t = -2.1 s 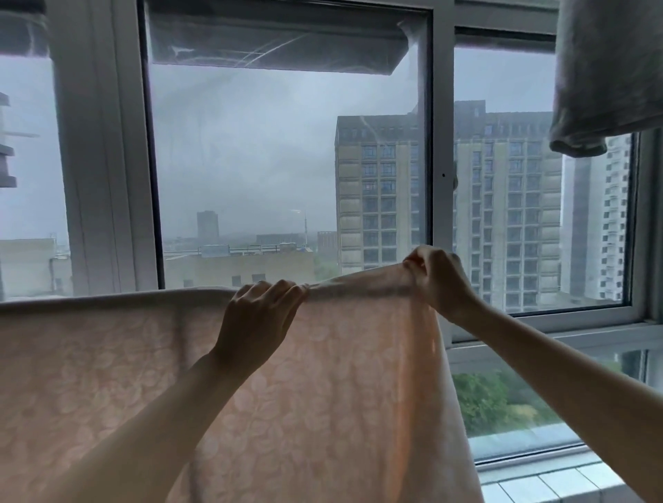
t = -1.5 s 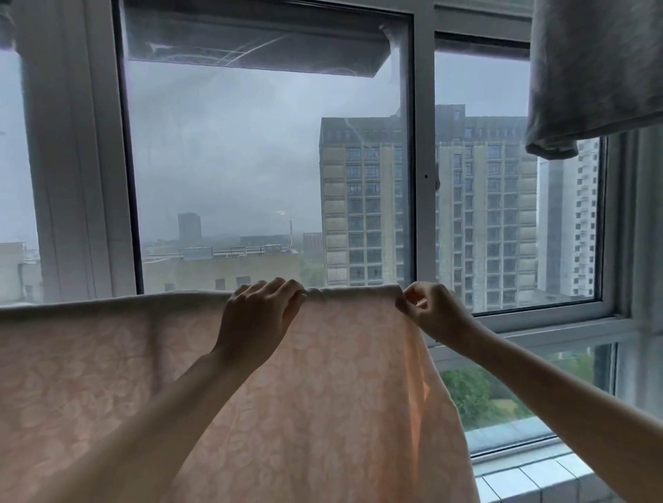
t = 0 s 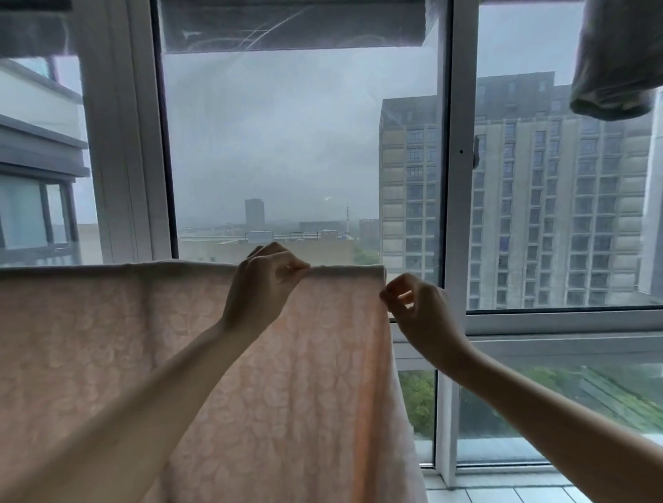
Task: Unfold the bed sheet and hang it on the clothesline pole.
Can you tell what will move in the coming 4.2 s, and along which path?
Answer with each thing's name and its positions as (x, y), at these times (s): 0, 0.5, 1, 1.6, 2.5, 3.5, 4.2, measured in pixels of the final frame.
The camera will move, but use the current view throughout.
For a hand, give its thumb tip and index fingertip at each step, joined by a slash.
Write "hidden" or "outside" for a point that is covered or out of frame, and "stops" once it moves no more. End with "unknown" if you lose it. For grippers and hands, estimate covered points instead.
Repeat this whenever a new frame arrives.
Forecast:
pink leaf-patterned bed sheet: (233, 399) (252, 393) (240, 400) (196, 392) (157, 402) (148, 410) (118, 420)
left hand: (309, 271)/(307, 270) (302, 260)/(304, 261) (275, 265)/(272, 260) (165, 293)/(142, 290) (129, 284)/(123, 272) (144, 325)/(144, 324) (113, 330)/(118, 326)
right hand: (381, 293)/(382, 293) (387, 259)/(388, 261) (354, 270)/(355, 265) (387, 284)/(378, 288) (371, 274)/(374, 257) (374, 301)/(371, 295) (248, 282)/(254, 262)

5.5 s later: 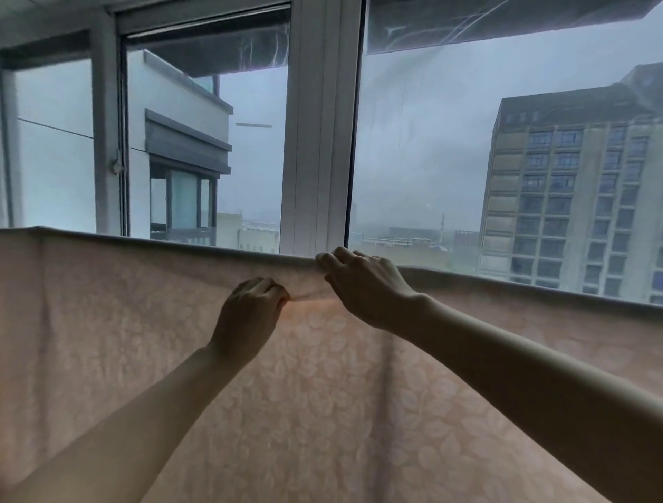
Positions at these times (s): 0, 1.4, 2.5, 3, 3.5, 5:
pink leaf-patterned bed sheet: (300, 389) (229, 352) (210, 340) (187, 345) (169, 337) (143, 316)
left hand: (283, 306)/(285, 302) (217, 280)/(217, 280) (159, 251)/(163, 251) (157, 270)/(154, 270) (156, 279)/(161, 270) (120, 248)/(127, 240)
right hand: (327, 270)/(315, 250) (268, 271)/(253, 250) (260, 266)/(223, 243) (254, 263)/(229, 240) (202, 255)/(176, 234) (163, 250)/(167, 242)

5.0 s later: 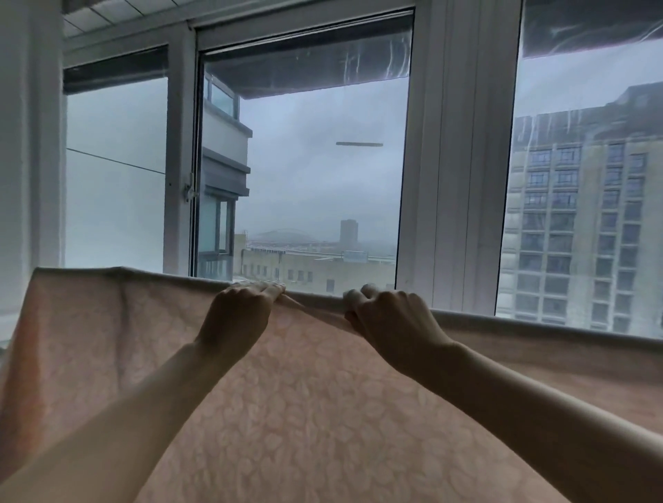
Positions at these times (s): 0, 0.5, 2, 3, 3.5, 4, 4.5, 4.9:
pink leaf-patterned bed sheet: (326, 404) (310, 411) (276, 406) (257, 397) (225, 401) (196, 401) (185, 392) (176, 392)
left hand: (270, 302)/(277, 290) (272, 330)/(283, 330) (212, 319)/(215, 319) (201, 279)/(206, 270) (164, 284)/(166, 289) (166, 296)/(164, 303) (165, 287)/(166, 287) (163, 292)/(163, 286)
right hand: (350, 308)/(349, 295) (334, 322)/(310, 293) (306, 308)/(276, 281) (275, 304)/(230, 280) (268, 307)/(231, 281) (229, 299)/(205, 279) (229, 300)/(204, 277) (211, 295)/(185, 273)

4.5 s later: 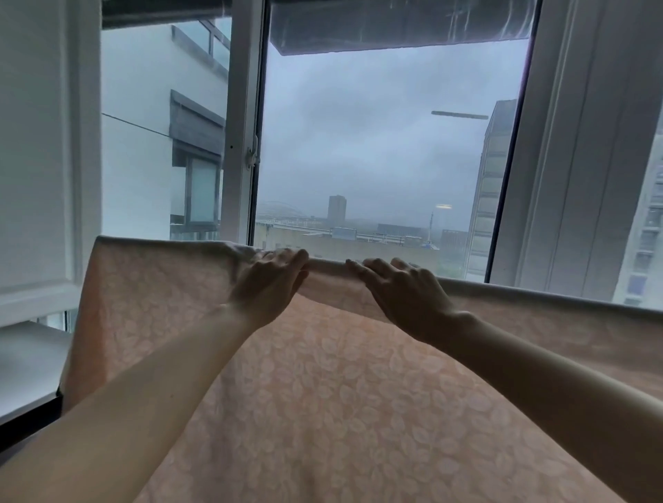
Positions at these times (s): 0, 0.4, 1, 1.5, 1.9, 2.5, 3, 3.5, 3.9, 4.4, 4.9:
pink leaf-patterned bed sheet: (347, 389) (331, 388) (313, 362) (310, 358) (285, 361) (269, 361) (271, 350) (253, 353) (257, 358) (255, 360) (249, 362)
left hand: (305, 269)/(301, 268) (295, 273)/(292, 266) (258, 261)/(260, 256) (232, 249)/(241, 242) (210, 274)/(218, 265) (219, 276)/(222, 281) (193, 239)/(204, 243) (149, 244)/(156, 240) (151, 288)/(161, 282) (156, 287)/(167, 281) (172, 276)/(189, 265)
right hand: (379, 286)/(352, 259) (355, 280)/(327, 253) (316, 269)/(286, 242) (298, 273)/(285, 250) (273, 272)/(266, 246) (263, 274)/(252, 246) (264, 273)/(252, 248) (247, 268)/(246, 246) (243, 273)/(238, 244) (251, 260)/(241, 250) (249, 268)/(222, 247)

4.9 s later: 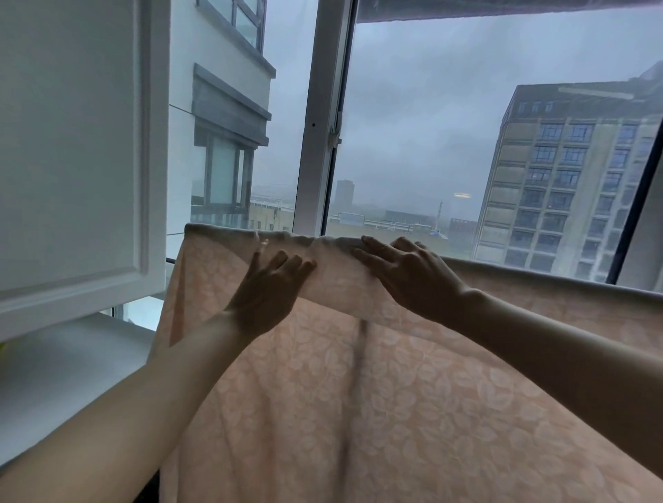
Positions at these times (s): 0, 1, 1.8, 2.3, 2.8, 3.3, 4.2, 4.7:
pink leaf-patterned bed sheet: (399, 384) (378, 372) (347, 351) (324, 357) (322, 357) (300, 352) (297, 337) (276, 338)
left hand: (292, 276)/(309, 263) (322, 319)/(327, 317) (237, 227)/(243, 226) (195, 254)/(205, 256) (209, 261)/(222, 264) (212, 251)/(214, 248) (197, 219)/(207, 229) (169, 228)/(174, 230)
right hand: (384, 270)/(356, 245) (330, 258)/(311, 239) (322, 259)/(295, 237) (310, 257)/(286, 241) (297, 263)/(274, 245) (257, 256)/(233, 232) (260, 261)/(242, 249) (252, 255)/(233, 242)

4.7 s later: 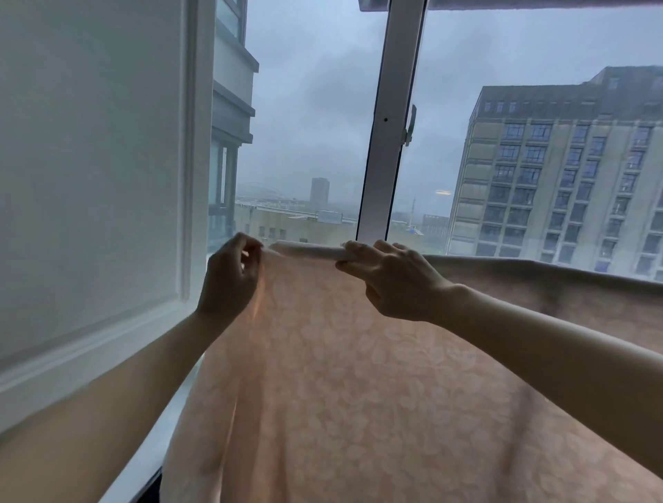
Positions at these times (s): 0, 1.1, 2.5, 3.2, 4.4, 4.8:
pink leaf-patterned bed sheet: (425, 389) (431, 402) (439, 407) (503, 406) (391, 431) (391, 431)
left hand: (256, 248)/(261, 251) (268, 271)/(268, 270) (249, 255)/(255, 262) (322, 236)/(321, 236) outside unknown
right hand: (369, 281)/(341, 265) (365, 246)/(366, 244) (361, 240)/(364, 247) (503, 256)/(509, 262) outside outside

